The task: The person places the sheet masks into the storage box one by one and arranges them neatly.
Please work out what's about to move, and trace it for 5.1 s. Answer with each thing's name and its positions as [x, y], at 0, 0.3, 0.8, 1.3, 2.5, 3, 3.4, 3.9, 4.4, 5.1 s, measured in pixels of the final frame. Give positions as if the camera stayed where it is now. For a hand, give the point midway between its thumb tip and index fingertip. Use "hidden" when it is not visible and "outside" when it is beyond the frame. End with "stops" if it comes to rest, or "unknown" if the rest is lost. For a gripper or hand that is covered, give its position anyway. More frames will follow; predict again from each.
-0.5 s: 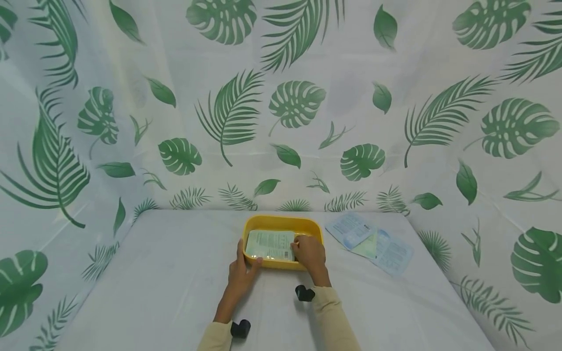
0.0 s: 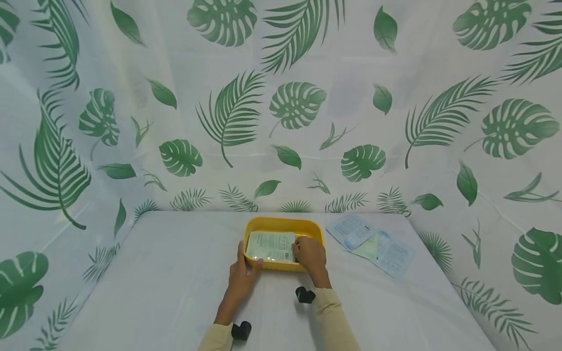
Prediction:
blue sheet mask packet: [350, 231] [350, 231] [350, 231] [350, 231] [349, 230] [347, 229] [345, 231] [354, 239] [361, 241] [323, 228]
right hand: [304, 247] [304, 248] [322, 230] [353, 242] [362, 243] [364, 247] [369, 249] [384, 252] [389, 250] [352, 224]

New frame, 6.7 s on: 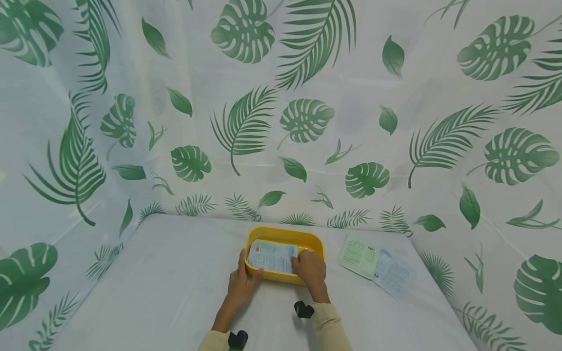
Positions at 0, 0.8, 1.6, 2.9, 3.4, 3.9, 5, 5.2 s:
right hand: [304, 263] [302, 265] [305, 258] [305, 250] [343, 242] [381, 268] [388, 270] [395, 272]

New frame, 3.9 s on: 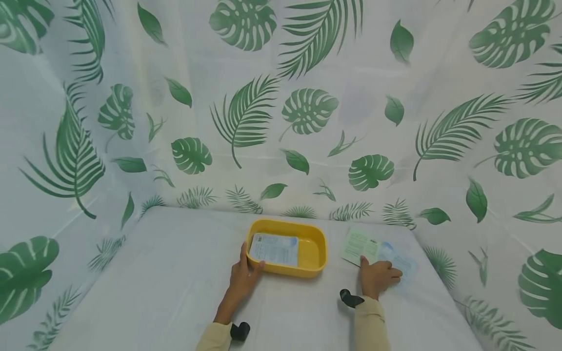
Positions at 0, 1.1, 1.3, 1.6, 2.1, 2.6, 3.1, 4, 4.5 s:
green sheet mask packet: [361, 248] [358, 255] [359, 260] [361, 261] [361, 260] [334, 240] [298, 242] [276, 249] [275, 249]
right hand: [383, 262] [391, 264] [398, 266] [388, 268] [390, 269] [362, 239] [324, 232] [307, 243] [308, 247]

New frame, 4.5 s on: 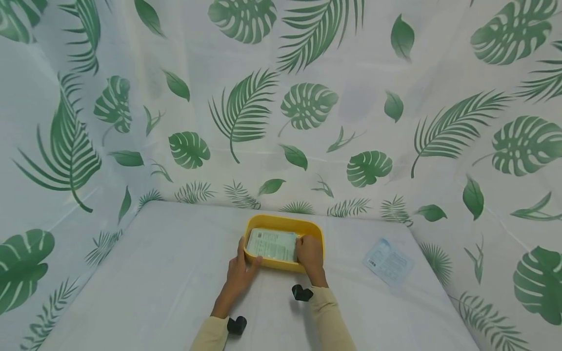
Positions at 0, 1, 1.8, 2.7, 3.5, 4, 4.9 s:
blue sheet mask packet: [388, 262] [388, 262] [388, 262] [392, 260] [394, 264] [379, 267] [371, 268]
right hand: [306, 243] [304, 247] [308, 238] [403, 269] [407, 276] [399, 282] [400, 273]

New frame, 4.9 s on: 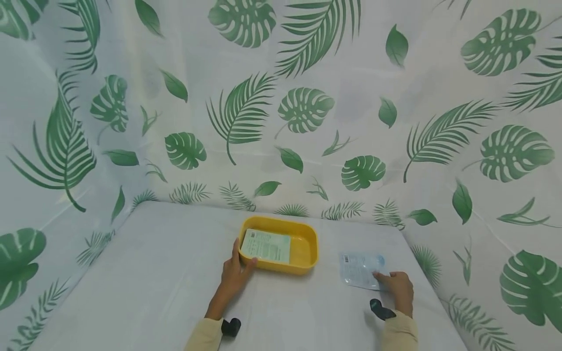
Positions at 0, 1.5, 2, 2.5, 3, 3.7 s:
blue sheet mask packet: [364, 270] [270, 245] stops
right hand: [392, 275] [300, 241] [298, 246] [295, 249] [298, 243] [328, 241]

